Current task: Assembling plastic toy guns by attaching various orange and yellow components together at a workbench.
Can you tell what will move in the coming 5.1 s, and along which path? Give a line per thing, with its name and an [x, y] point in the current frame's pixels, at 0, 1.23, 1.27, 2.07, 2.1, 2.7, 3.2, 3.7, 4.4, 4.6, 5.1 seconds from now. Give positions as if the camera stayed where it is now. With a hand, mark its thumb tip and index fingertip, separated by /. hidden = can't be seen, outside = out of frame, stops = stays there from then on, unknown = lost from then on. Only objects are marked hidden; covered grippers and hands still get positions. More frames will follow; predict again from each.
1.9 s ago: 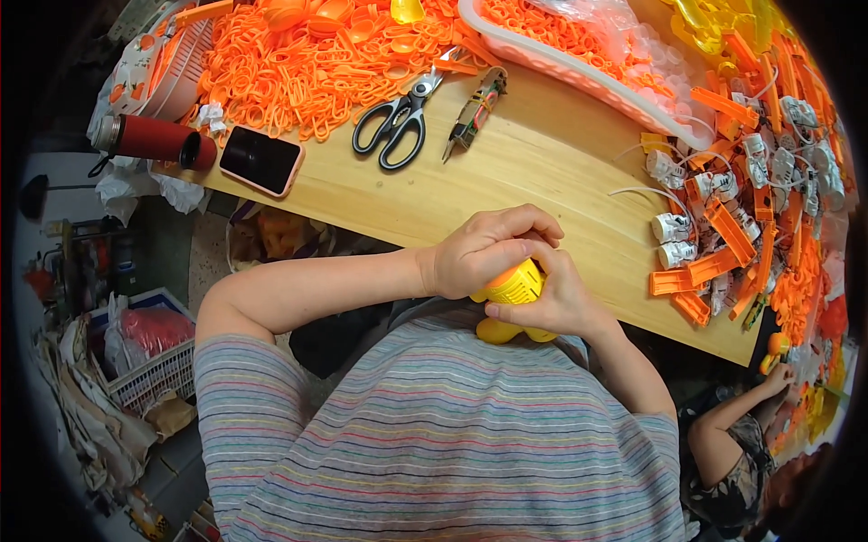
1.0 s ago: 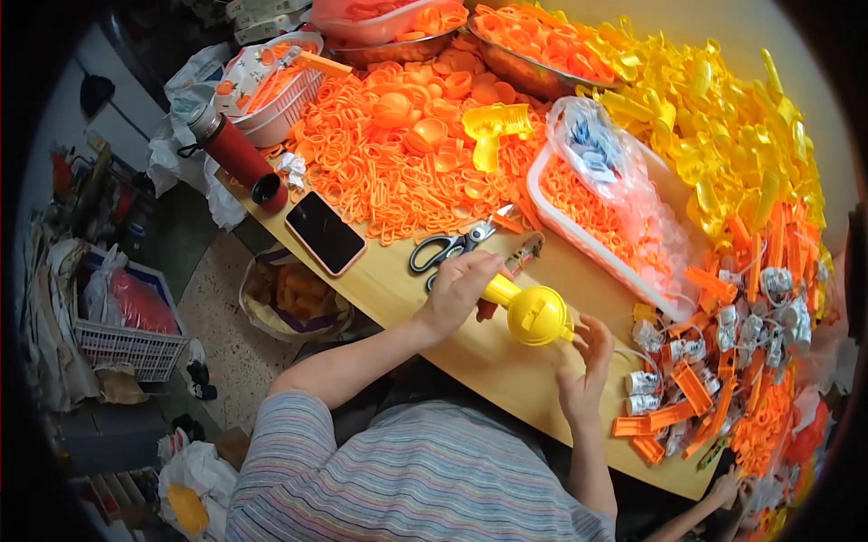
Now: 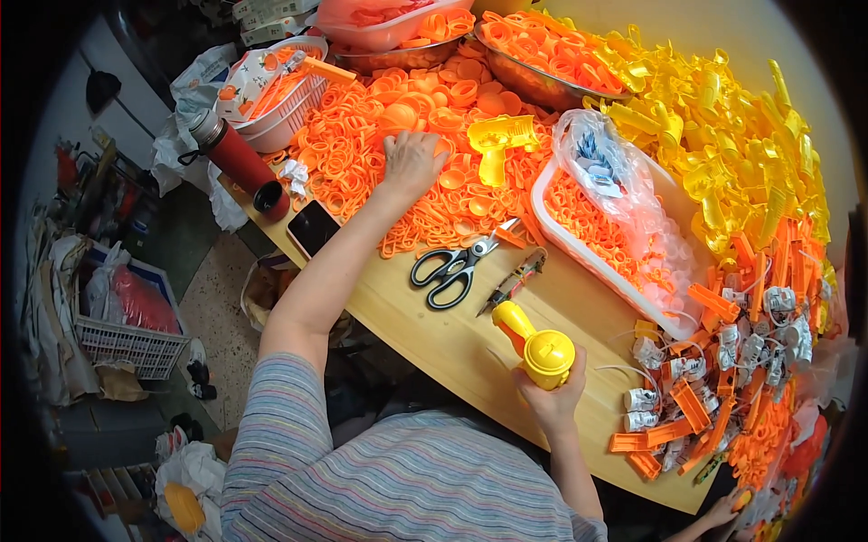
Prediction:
yellow toy bubble gun: [541, 352] [534, 359] [532, 361] [521, 365] [522, 367] [516, 368] [524, 353] [540, 354] [533, 368] [530, 368] [517, 380]
large orange dome cap: hidden [530, 343] [527, 347] [521, 359] [522, 361] [514, 364] [529, 350] [553, 348] [561, 344] [556, 342] [541, 343]
small orange end cap: hidden hidden hidden hidden hidden hidden hidden [472, 300] [496, 313] [492, 309] [477, 328]
left hand: [447, 152]/[437, 145] [570, 305]/[550, 310] [572, 309]/[551, 314] [571, 330]/[550, 332] [571, 332]/[549, 335] [567, 334]/[545, 330] [451, 184]/[448, 178] [460, 298]/[457, 294] [490, 312]/[501, 297] [490, 312]/[503, 293] [495, 304]/[499, 309]
right hand: [514, 370]/[554, 343] [501, 361]/[546, 329] [499, 361]/[544, 329] [490, 368]/[531, 333] [488, 368]/[530, 334] [487, 364]/[526, 334] [499, 359]/[541, 332] [512, 360]/[554, 336] [528, 357]/[550, 337] [525, 357]/[546, 337] [530, 359]/[522, 343]

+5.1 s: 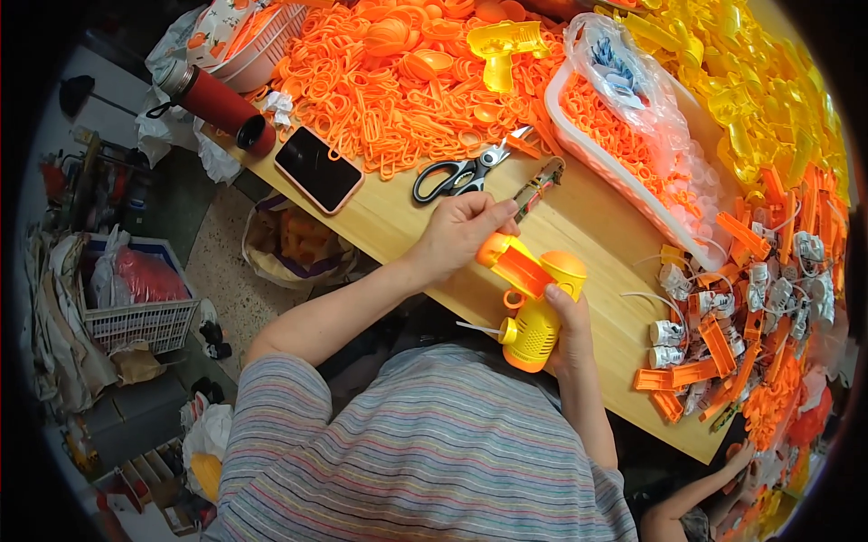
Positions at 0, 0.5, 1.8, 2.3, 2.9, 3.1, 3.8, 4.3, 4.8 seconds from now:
yellow toy bubble gun: [538, 306] [535, 316] [555, 312] [561, 306] [563, 306] [566, 301] [611, 299] [608, 291] [604, 290]
large orange dome cap: [564, 264] [558, 271] [594, 285] [600, 278] [603, 280] [606, 275] [653, 277] [654, 270] [651, 268]
small orange end cap: [492, 248] [496, 259] [532, 245] [546, 236] [555, 235] [558, 227] [613, 219] [614, 206] [607, 205]
orange threaded ring: hidden hidden hidden hidden hidden [443, 90] [503, 223] [535, 258] [540, 253]
left hand: [511, 220]/[516, 226] [519, 224]/[521, 252] [500, 153]/[497, 153] [467, 141]/[469, 139] [464, 131]/[454, 124] [451, 102]/[445, 107] [494, 208]/[516, 215] [526, 247]/[529, 226] [524, 239]/[531, 218]
right hand: [553, 282]/[542, 265] [550, 294]/[525, 279] [552, 311]/[567, 278] [581, 288]/[578, 272] [588, 288]/[578, 273] [603, 287]/[580, 269] [652, 302]/[627, 273] [644, 291]/[622, 262] [639, 286]/[616, 258]

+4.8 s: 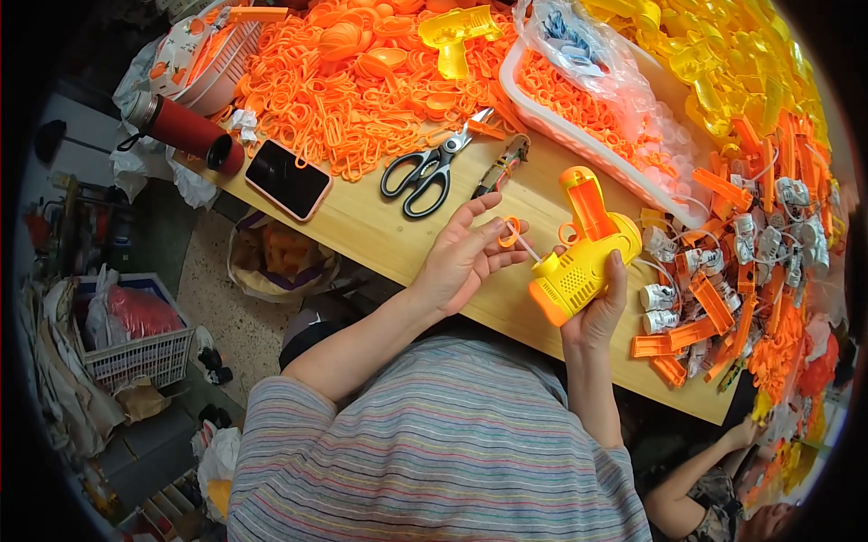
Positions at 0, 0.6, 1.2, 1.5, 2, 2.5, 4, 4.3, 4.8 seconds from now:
yellow toy bubble gun: [585, 260] [577, 249] [597, 231] [597, 241] [561, 268] [571, 276] [510, 302] [513, 297] [514, 275]
large orange dome cap: [629, 232] [623, 221] [650, 205] [645, 216] [599, 239] [608, 245] hidden hidden hidden
small orange end cap: [575, 175] [567, 163] [588, 137] [594, 156] [542, 199] [556, 204] [434, 285] stops
orange threaded ring: [513, 232] [532, 253] [547, 233] [552, 241] [525, 278] [539, 282] [497, 338] [500, 335] [507, 313]
small orange sight piece: hidden hidden hidden hidden hidden [440, 133] [542, 289] [537, 271] [539, 254]
left hand: [494, 219]/[499, 199] [542, 288]/[538, 233] [575, 302]/[549, 220] [559, 281]/[551, 209] [479, 124]/[481, 123] [423, 129]/[421, 125] [541, 280]/[570, 251] [540, 241]/[549, 240] [529, 239]/[524, 230]
right hand: [619, 251]/[593, 227] [609, 239]/[582, 216] [627, 228]/[607, 202] [630, 233]/[601, 209] [588, 254]/[565, 238] [608, 259]/[579, 240] [551, 255]/[496, 259] [549, 256]/[499, 259] [529, 281]/[525, 245]

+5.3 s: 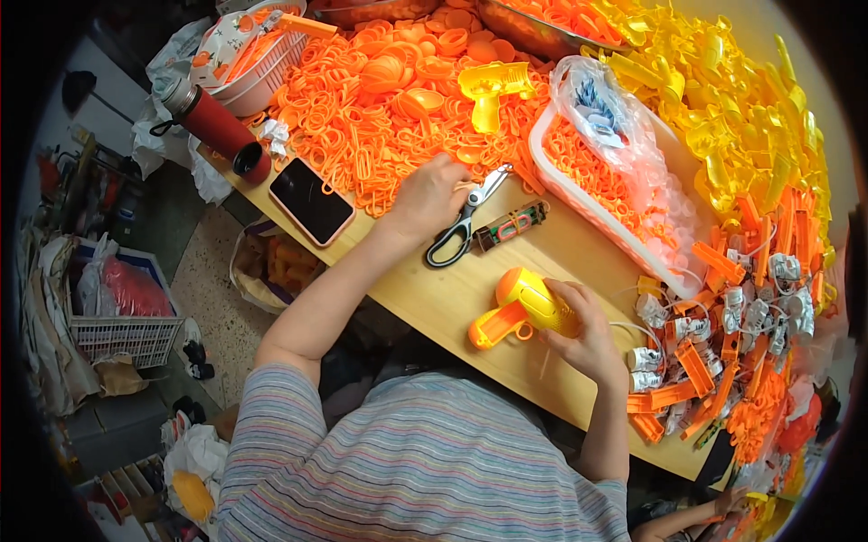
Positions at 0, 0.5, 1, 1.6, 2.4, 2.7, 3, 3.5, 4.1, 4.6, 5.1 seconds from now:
orange threaded ring: [526, 348] [549, 333] [549, 333] [549, 333] [549, 333] [549, 333] [549, 333] hidden hidden hidden hidden
orange oval frame: [465, 186] [461, 185] [459, 177] [501, 191] [539, 291] [552, 298] [547, 269] [547, 303] stops
blue printed label: hidden hidden [616, 142] [607, 172] [554, 313] [558, 308] [565, 301] [548, 303] stops
left hand: [470, 190]/[466, 183] [451, 188]/[452, 180] [450, 178]/[449, 175] [479, 192]/[482, 182] [540, 291]/[539, 292] [542, 292]/[543, 291] [527, 269]/[535, 259] [526, 288]/[540, 281] [528, 289]/[538, 281] [531, 289]/[539, 280] [542, 312]/[557, 303]
right hand: [544, 336]/[554, 282] [606, 176]/[602, 164] [609, 147]/[620, 150] [628, 181]/[626, 181] [556, 337]/[567, 328] [572, 321]/[578, 303] [582, 316]/[582, 307] [572, 316]/[571, 301] [571, 316]/[568, 296] [574, 318]/[584, 304] [547, 335]/[582, 332]

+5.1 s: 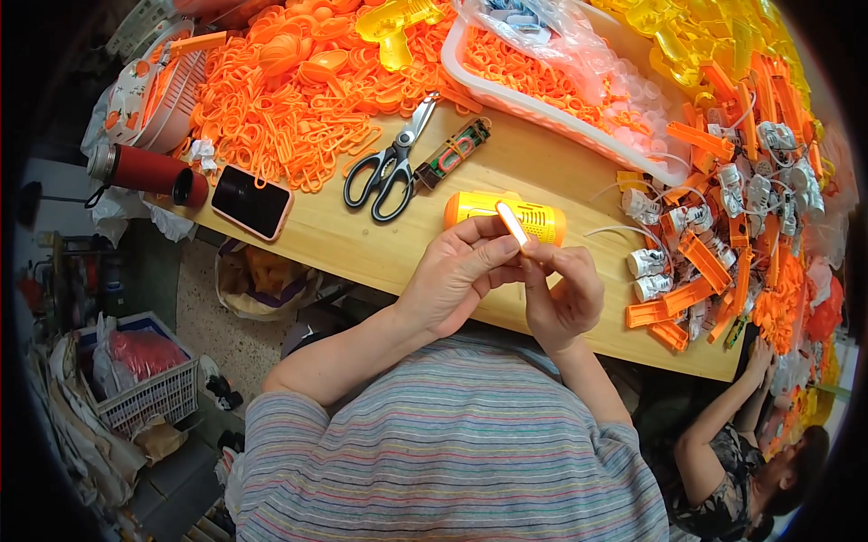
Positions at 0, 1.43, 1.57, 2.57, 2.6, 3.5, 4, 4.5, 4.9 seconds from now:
yellow toy bubble gun: [502, 222] [497, 240] [498, 241] [527, 251] [530, 248] [481, 217] stops
large orange dome cap: [452, 213] hidden hidden hidden hidden [535, 201] [522, 197] stops
small orange end cap: [451, 290] [451, 290] [451, 290] [480, 334] [483, 333] [514, 288] [527, 269] stops
orange threaded ring: hidden hidden hidden [562, 272] [566, 268] [493, 258] [448, 252] stops
small orange sight piece: hidden hidden hidden [531, 213] [532, 208] [487, 196] [460, 190] stops
orange oval frame: [513, 225] [500, 234] [496, 237] [509, 243] [512, 240] hidden hidden hidden hidden
blue printed label: [513, 225] [500, 234] [496, 237] [509, 243] [512, 240] hidden hidden hidden hidden
left hand: [505, 236]/[522, 221] [485, 245]/[494, 227] [478, 244]/[489, 222] [487, 243]/[493, 220] [491, 244]/[497, 220] [356, 117]/[342, 108] [339, 107]/[328, 109] [334, 116]/[327, 118] [335, 121]/[329, 122]
right hand: [523, 261]/[557, 247] [520, 233]/[528, 218] [512, 235]/[532, 223] [579, 267]/[564, 205] [580, 266]/[561, 204] [466, 240]/[452, 180] [536, 55]/[533, 45] [525, 35]/[546, 32] [541, 30]/[548, 28]

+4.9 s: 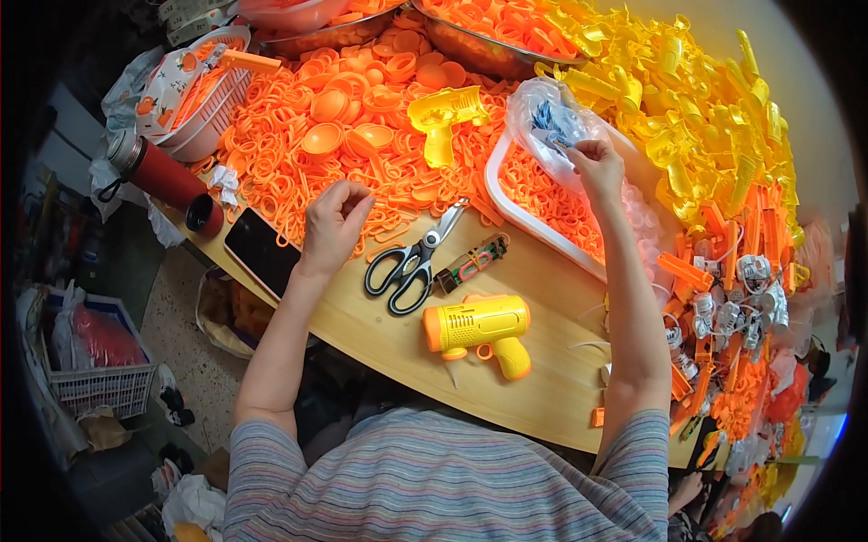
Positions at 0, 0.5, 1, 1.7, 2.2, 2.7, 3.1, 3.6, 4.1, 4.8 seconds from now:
yellow toy bubble gun: [481, 325] [481, 325] [481, 325] [481, 325] [481, 325] [481, 325] [494, 324] [494, 340] [489, 353] [491, 348]
orange threaded ring: [454, 354] [454, 354] [454, 354] [454, 354] hidden hidden hidden hidden [457, 380] hidden
orange oval frame: [366, 194] [373, 197] [502, 293] [515, 329] [513, 336] [509, 332] [503, 319] [498, 333] [498, 350] [497, 346]
blue printed label: [563, 148] [572, 153] [525, 283] [515, 329] [513, 336] [509, 332] [503, 319] [498, 333] [498, 350] [497, 346]
left hand: [369, 200]/[362, 200] [371, 201]/[371, 193] [476, 289]/[485, 275] [492, 324]/[501, 312] [492, 332]/[499, 321] [492, 348]/[507, 330] [492, 328]/[505, 315] [487, 341]/[497, 330] [485, 352]/[492, 326] [489, 364]/[492, 319]
right hand: [568, 148]/[574, 146] [578, 153]/[577, 155] [548, 286]/[546, 274] [541, 336]/[534, 318] [537, 337]/[537, 321] [524, 325]/[530, 316] [520, 316]/[522, 292] [512, 326]/[517, 308] [515, 346]/[522, 328] [517, 343]/[525, 325]

